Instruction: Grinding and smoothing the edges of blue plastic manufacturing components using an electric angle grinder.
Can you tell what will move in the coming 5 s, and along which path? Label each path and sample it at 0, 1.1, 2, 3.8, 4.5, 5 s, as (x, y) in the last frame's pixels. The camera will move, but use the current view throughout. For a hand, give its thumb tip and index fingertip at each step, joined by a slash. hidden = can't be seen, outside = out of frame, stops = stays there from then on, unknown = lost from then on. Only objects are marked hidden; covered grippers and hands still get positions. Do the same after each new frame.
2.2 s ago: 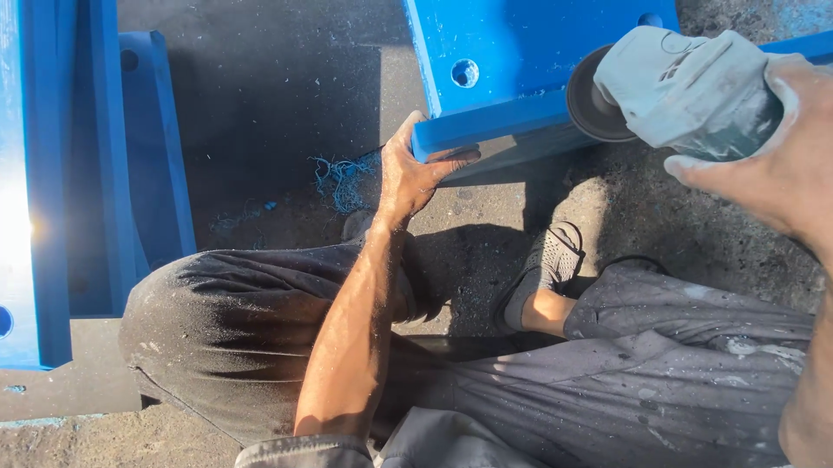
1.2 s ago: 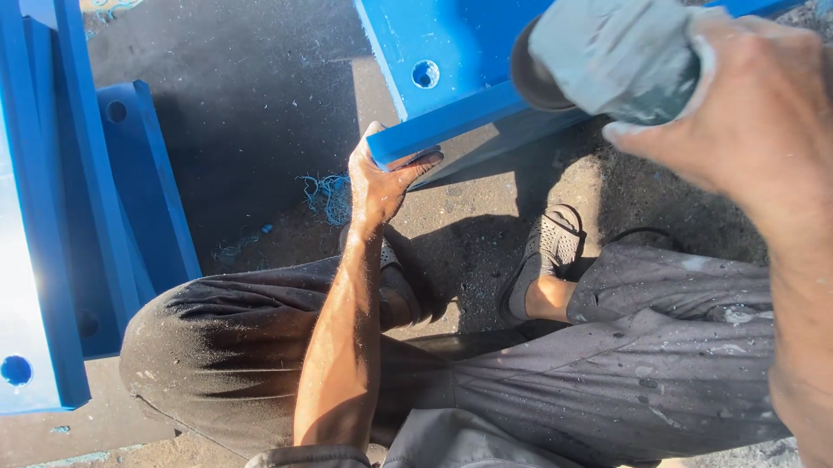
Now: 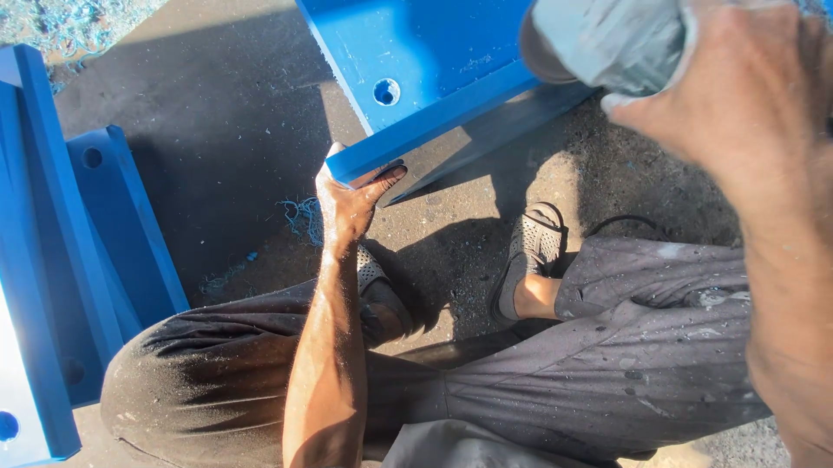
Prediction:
grey-green electric angle grinder: (614, 42) (637, 31) outside outside outside (795, 172)
blue plastic plate with corner holes: (501, 107) (491, 106) (497, 102) (508, 120) (586, 112) (467, 148)
left hand: (404, 173)/(373, 164) (404, 169)/(372, 158) (390, 172)/(362, 162) (397, 184)/(358, 172) (595, 77)/outside outside
right hand: (620, 101)/(667, 8) (635, 104)/(691, 8) (829, 29)/outside outside outside outside/(817, 148)

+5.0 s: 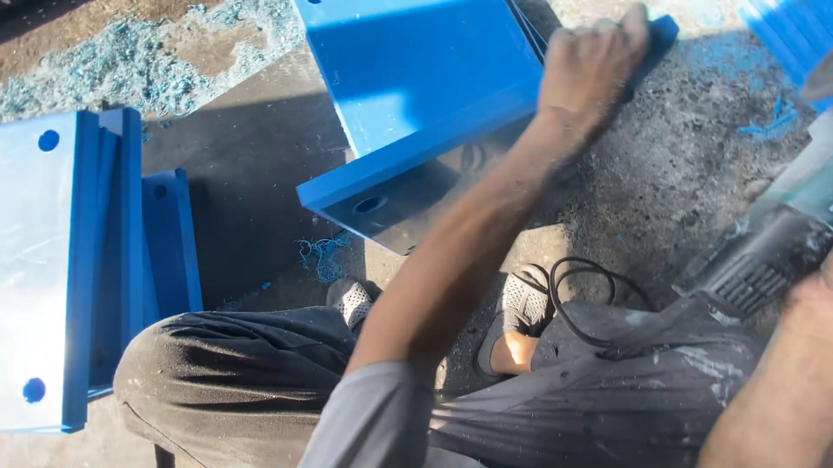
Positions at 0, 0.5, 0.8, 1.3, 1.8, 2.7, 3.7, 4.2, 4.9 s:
grey-green electric angle grinder: (794, 214) (786, 203) (707, 148) (379, 136) (681, 62) (792, 162) hidden hidden (512, 118)
blue plastic plate with corner holes: (462, 169) (493, 141) (440, 151) (431, 177) (438, 167) (467, 144) (359, 202) (434, 202) (382, 164)
left hand: (617, 33)/(614, 25) (400, 146)/(391, 101) (353, 195)/(314, 156) (354, 199)/(332, 173) (360, 207)/(335, 175) (366, 207)/(319, 175) (513, 124)/(464, 77) (557, 141)/(568, 119) (290, 184)/(234, 158)
right hand: outside/(815, 191) (830, 195)/(791, 187) (689, 152)/(721, 107) (405, 209)/(427, 94) (648, 118)/(703, 44) outside/(804, 126) unknown

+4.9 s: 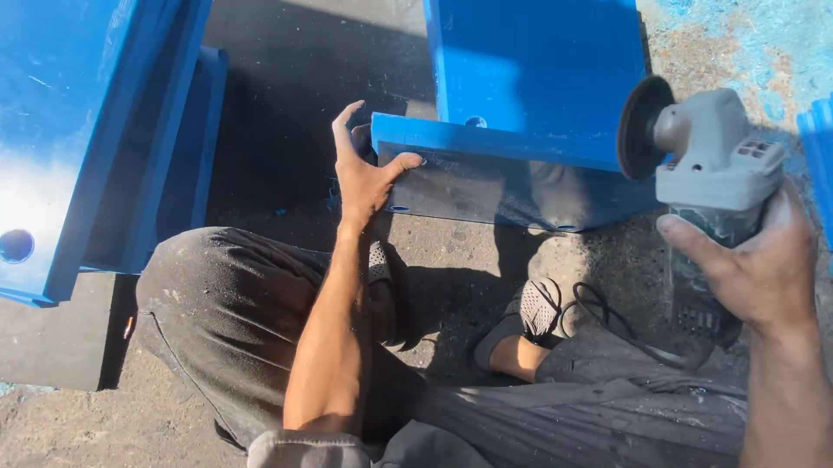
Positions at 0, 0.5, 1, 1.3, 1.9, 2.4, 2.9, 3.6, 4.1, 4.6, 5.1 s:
grey-green electric angle grinder: (713, 189) (443, 116) (711, 186) outside (636, 165) (534, 160) outside outside outside outside outside
blue plastic plate with corner holes: (534, 175) (514, 187) (511, 176) (526, 182) (513, 190) (533, 196) (534, 193) (599, 195) (542, 199) (545, 189) (508, 178)
left hand: (430, 161)/(375, 111) (412, 160)/(385, 132) (406, 157)/(384, 132) (408, 160)/(387, 138) (402, 170)/(383, 152) (412, 172)/(388, 146) (372, 157)/(370, 144) (541, 43)/(485, 90) (768, 224)/(755, 156) (440, 154)/(402, 97) (430, 143)/(411, 116)
right hand: (663, 225)/(723, 174) (447, 177)/(488, 99) (683, 233)/(757, 187) (823, 280)/outside (623, 228)/(702, 157) (537, 223)/(587, 150) (814, 280)/(831, 251) outside outside (823, 308)/outside (796, 282)/outside

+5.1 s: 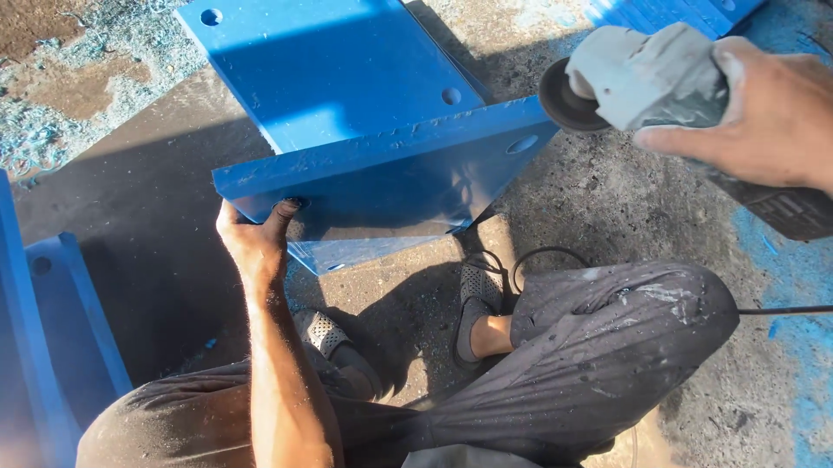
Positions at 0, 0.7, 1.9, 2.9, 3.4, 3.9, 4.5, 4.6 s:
grey-green electric angle grinder: (670, 94) (630, 98) (708, 107) (570, 107) (348, 125) (363, 128) (339, 135) (364, 138)
blue plastic plate with corner holes: (391, 189) (394, 185) (399, 181) (393, 189) (369, 201) stops
left hand: (302, 199)/(271, 183) (294, 200)/(268, 186) (297, 206)/(266, 196) (306, 202)/(273, 184) (289, 210)/(254, 178) stops
right hand: (646, 148)/(689, 76) (625, 155)/(693, 74) (678, 160)/(740, 95) (575, 168)/(611, 86) (384, 185)/(377, 79) (375, 196)/(375, 101) (377, 197)/(362, 110) (381, 211)/(367, 124)

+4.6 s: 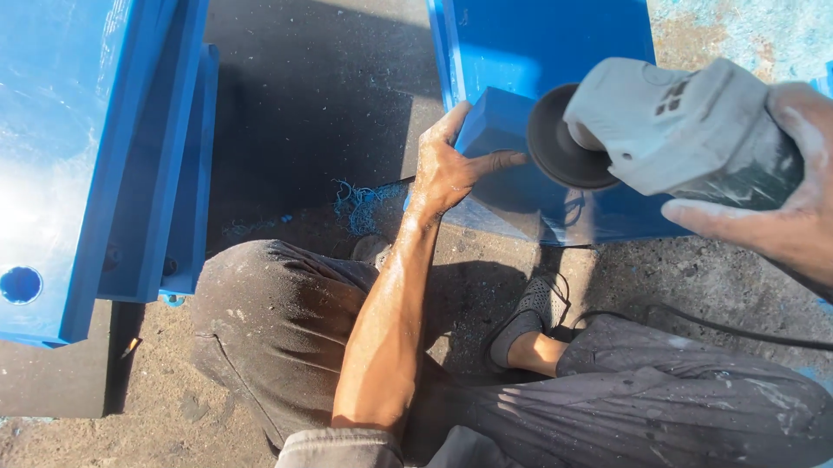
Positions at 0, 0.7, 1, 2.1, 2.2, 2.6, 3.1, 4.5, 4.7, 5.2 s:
grey-green electric angle grinder: (696, 137) (656, 100) (638, 121) (692, 164) (806, 199) (773, 179) hidden outside (826, 224) outside
blue plastic plate with corner holes: (605, 195) (604, 187) (596, 199) (606, 205) (613, 193) (611, 195) (596, 185) (596, 193) (577, 195) (587, 184)
left hand: (522, 162)/(497, 110) (524, 161)/(501, 107) (521, 163)/(498, 115) (524, 168)/(503, 124) (526, 170)/(507, 121) (528, 170)/(510, 128) (519, 170)/(499, 125) (516, 173)/(491, 145) (508, 172)/(483, 144) (487, 161)/(464, 132)
right hand: (659, 215)/(702, 125) (641, 191)/(698, 93) (637, 203)/(703, 115) (690, 245)/(753, 160) (760, 269)/(808, 192) (744, 247)/(812, 165) unknown

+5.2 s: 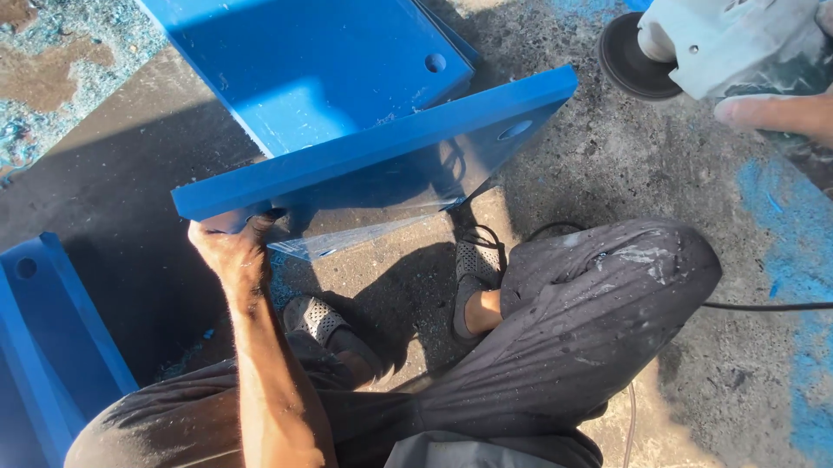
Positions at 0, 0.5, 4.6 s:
grey-green electric angle grinder: (748, 52) (384, 53) hidden
blue plastic plate with corner holes: (377, 169) (424, 175) (324, 90)
left hand: (269, 210)/(231, 199) (292, 227)/(257, 216) outside
right hand: (714, 116)/(728, 57) (406, 94)/(378, 40) unknown

